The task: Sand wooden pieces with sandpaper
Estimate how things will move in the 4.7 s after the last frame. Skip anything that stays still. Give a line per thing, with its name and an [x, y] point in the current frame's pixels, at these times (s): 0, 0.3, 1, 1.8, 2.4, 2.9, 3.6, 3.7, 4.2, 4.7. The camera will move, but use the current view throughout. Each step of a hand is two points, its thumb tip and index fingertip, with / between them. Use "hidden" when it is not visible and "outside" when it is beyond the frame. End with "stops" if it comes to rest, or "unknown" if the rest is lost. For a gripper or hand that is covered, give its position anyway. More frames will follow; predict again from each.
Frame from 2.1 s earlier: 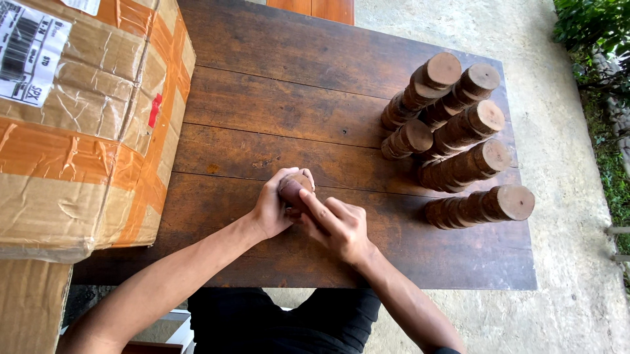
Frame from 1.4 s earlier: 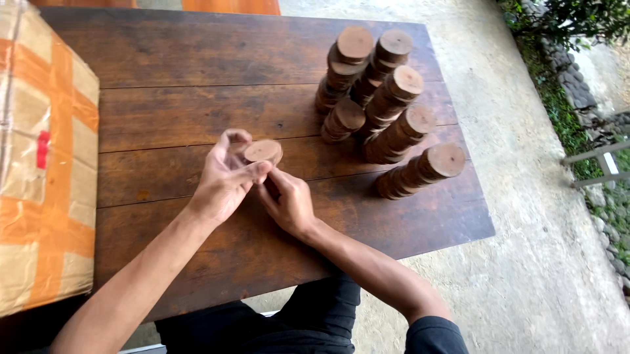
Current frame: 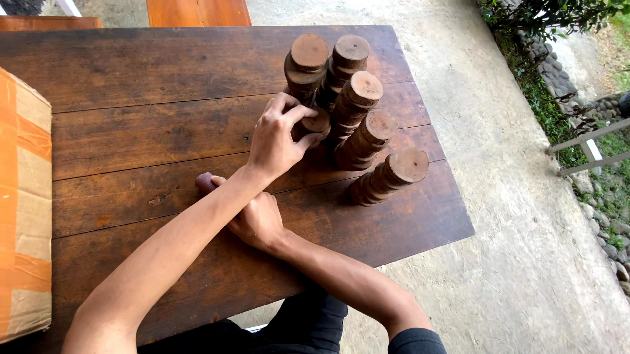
rolled maroon sandpaper: [207, 183] [203, 185] [194, 202] [198, 200] [192, 200] [192, 198] [190, 201] [188, 201] [207, 192] [240, 165]
wooden disc with dark marks: hidden hidden hidden hidden hidden hidden hidden hidden outside [199, 187]
left hand: [321, 137]/[312, 116] [302, 148]/[296, 119] unknown
right hand: [213, 211]/[228, 205] [205, 211]/[225, 209] [196, 210]/[193, 190] [201, 206]/[196, 187] [195, 206]/[191, 190] [196, 204]/[191, 187] [194, 212]/[188, 190] [187, 211]/[180, 187] [208, 204]/[203, 181] [247, 174]/[248, 151]

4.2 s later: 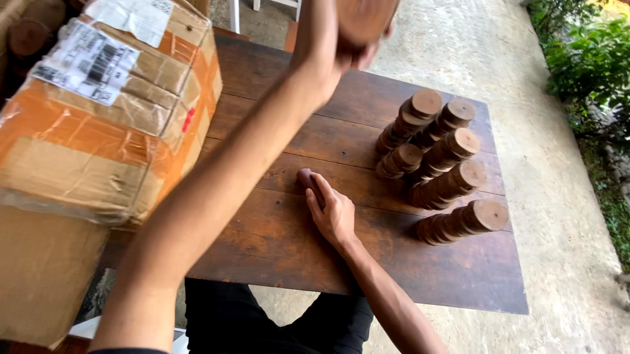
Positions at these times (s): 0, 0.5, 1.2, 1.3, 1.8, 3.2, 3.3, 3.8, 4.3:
rolled maroon sandpaper: [310, 184] [348, 171] [316, 189] [312, 190] [304, 192] [296, 194] stops
wooden disc with dark marks: [365, 17] [308, 178] [302, 196] [302, 195] [306, 192] stops
left hand: outside/[372, 11] [305, 153]/[327, 165] [304, 174]/[314, 185] [306, 172]/[314, 182] stops
right hand: [308, 193]/[310, 175] [351, 179]/[358, 162] [317, 200]/[319, 179] [313, 202]/[314, 181] [305, 205]/[304, 186] [303, 207]/[299, 190] [301, 209]/[295, 193] stops

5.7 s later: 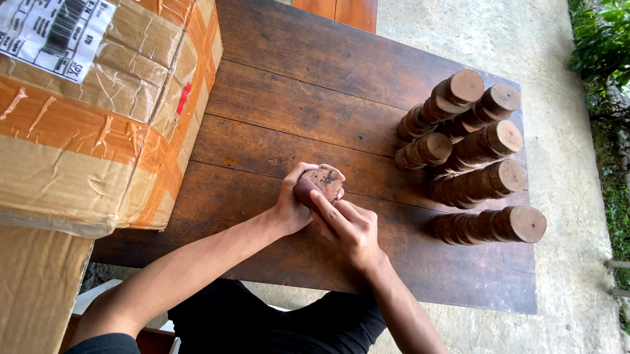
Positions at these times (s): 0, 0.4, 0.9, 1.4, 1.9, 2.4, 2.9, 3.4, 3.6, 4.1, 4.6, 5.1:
rolled maroon sandpaper: [310, 197] [313, 196] [313, 197] [310, 202] [307, 204] [310, 201] [311, 199] [316, 196] [340, 183] [338, 185] stops
right hand: [318, 211]/[314, 195] [319, 213]/[316, 194] [320, 213]/[317, 196] [319, 217]/[315, 199] [316, 219]/[312, 202] [319, 217]/[315, 200] [320, 216]/[316, 197] [324, 211]/[321, 194] [339, 198]/[338, 178] [338, 200]/[338, 181] [340, 200]/[339, 180] [335, 204]/[335, 183]

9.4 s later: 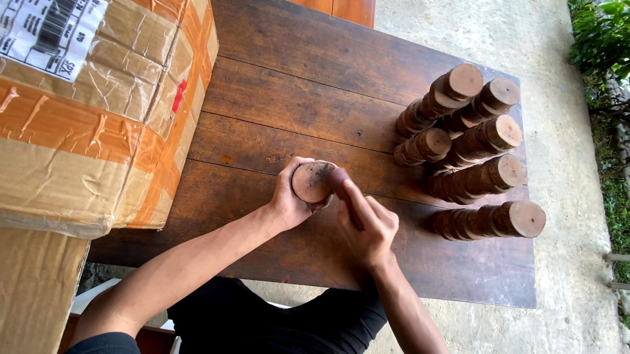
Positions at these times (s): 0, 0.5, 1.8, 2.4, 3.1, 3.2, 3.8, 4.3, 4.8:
rolled maroon sandpaper: [343, 188] [342, 188] [309, 205] [320, 195] [338, 182] [318, 193] [302, 203] stops
right hand: [341, 205]/[341, 185] [342, 203]/[342, 184] [316, 221]/[313, 204] [326, 210]/[324, 191] [335, 195]/[338, 175] [320, 210]/[320, 190] [309, 218]/[307, 199] stops

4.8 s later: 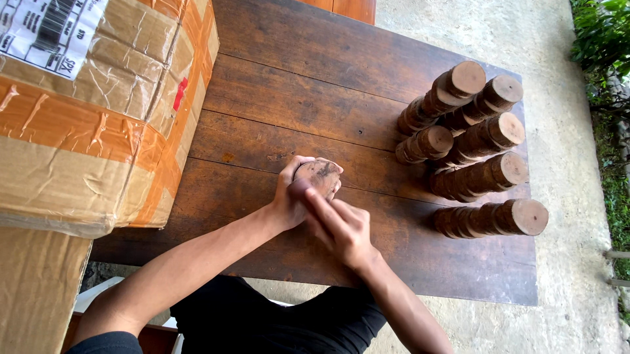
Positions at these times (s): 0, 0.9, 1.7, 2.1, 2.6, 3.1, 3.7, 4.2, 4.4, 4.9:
rolled maroon sandpaper: [305, 197] [326, 180] [315, 181] [299, 191] [299, 190] [300, 189] [331, 173] [335, 173] [313, 192] [309, 197]
right hand: [312, 213]/[311, 193] [324, 195]/[325, 172] [320, 195]/[319, 174] [308, 206]/[304, 188] [310, 206]/[305, 187] [310, 202]/[304, 183] [329, 186]/[329, 165] [335, 186]/[338, 165] [319, 204]/[319, 185] [316, 210]/[313, 192]

